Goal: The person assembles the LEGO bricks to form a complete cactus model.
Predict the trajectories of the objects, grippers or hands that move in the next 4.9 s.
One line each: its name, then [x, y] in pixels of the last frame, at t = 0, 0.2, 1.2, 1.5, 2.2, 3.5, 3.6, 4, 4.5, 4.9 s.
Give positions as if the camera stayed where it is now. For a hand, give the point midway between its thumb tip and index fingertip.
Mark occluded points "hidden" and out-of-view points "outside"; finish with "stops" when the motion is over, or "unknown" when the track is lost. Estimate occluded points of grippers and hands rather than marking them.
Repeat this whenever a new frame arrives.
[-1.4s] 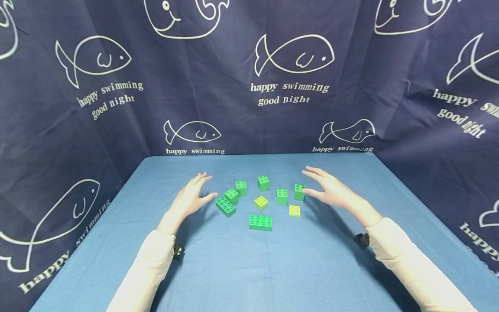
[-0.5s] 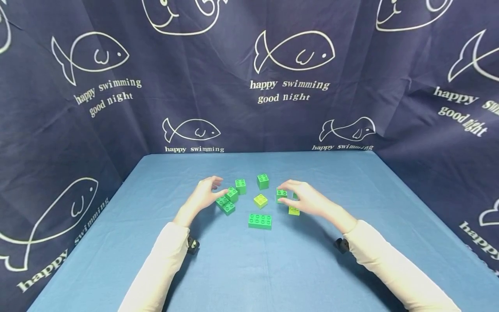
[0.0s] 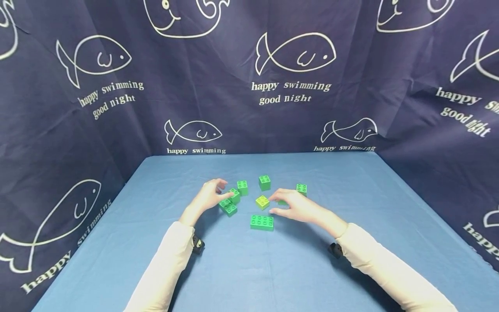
square green brick: [235, 196] [235, 196] [235, 196] [235, 196] [235, 195] [241, 198] [241, 198] [245, 202] [253, 205] [257, 209]
long green brick: [262, 223] [262, 223] [261, 222] [262, 222] [265, 221] [278, 205] [280, 204] [284, 202] stops
left hand: [234, 190] [236, 193] [238, 195] [239, 195] [240, 194] [245, 196] [246, 197] [249, 200] [257, 205] [260, 209]
right hand: [274, 207] [270, 212] [269, 222] [269, 224] [272, 221] [284, 205] [286, 204] [290, 201] stops

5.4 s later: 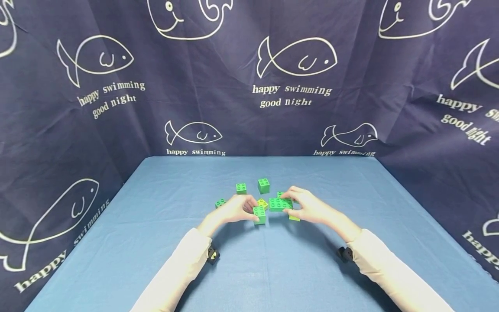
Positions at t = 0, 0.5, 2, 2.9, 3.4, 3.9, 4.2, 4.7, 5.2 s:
long green brick: [281, 205] [275, 207] [268, 210] stops
left hand: [263, 214] [265, 216] [262, 218] [262, 217] [262, 217] [262, 218] [262, 217] [259, 213] [260, 204]
right hand: [286, 206] [281, 209] [274, 211] stops

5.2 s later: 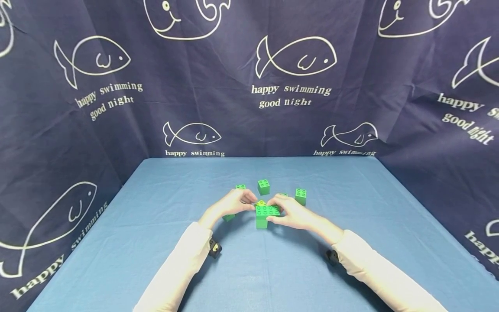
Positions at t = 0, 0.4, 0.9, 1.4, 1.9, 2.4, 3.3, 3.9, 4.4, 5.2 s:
square yellow brick: [261, 204] [261, 204] [261, 204] [261, 204] [258, 206] [254, 205] [253, 204] [250, 200] [249, 199] [255, 195]

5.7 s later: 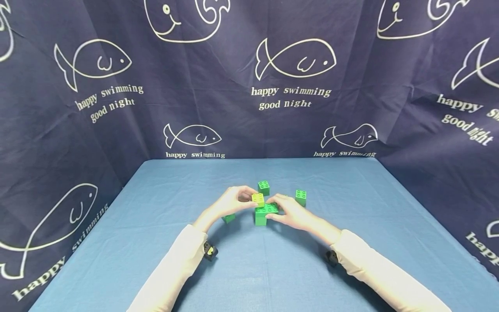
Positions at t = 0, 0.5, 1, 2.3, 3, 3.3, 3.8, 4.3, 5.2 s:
left hand: [262, 200] [264, 204] [265, 206] [266, 206] [266, 207] [265, 207] [265, 207] [264, 207] [247, 205]

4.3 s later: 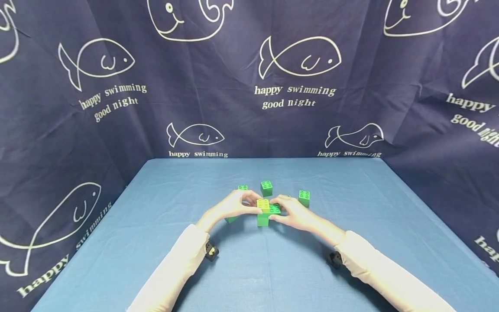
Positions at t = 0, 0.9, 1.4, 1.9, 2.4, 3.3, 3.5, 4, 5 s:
long green brick: [231, 219] [231, 219] [231, 219] [232, 212] [238, 214] [236, 214] [236, 214] [234, 214] [238, 204]
left hand: [266, 207] [250, 205] [242, 206] [238, 210] [236, 209] [238, 212] [239, 213] [237, 214] [244, 204]

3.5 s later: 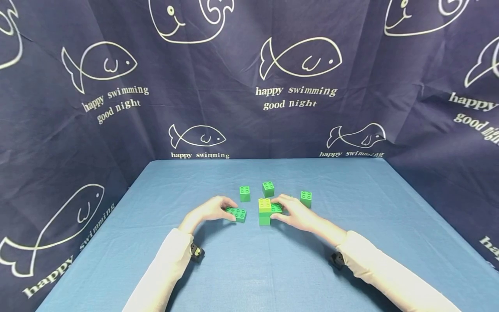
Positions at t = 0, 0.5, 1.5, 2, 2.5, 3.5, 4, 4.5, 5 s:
long green brick: [236, 214] [235, 214] [240, 204] [243, 200] [244, 198] [251, 195] [255, 198] stops
left hand: [240, 214] [239, 215] [246, 204] [248, 199] [249, 197] [257, 196] [260, 196] stops

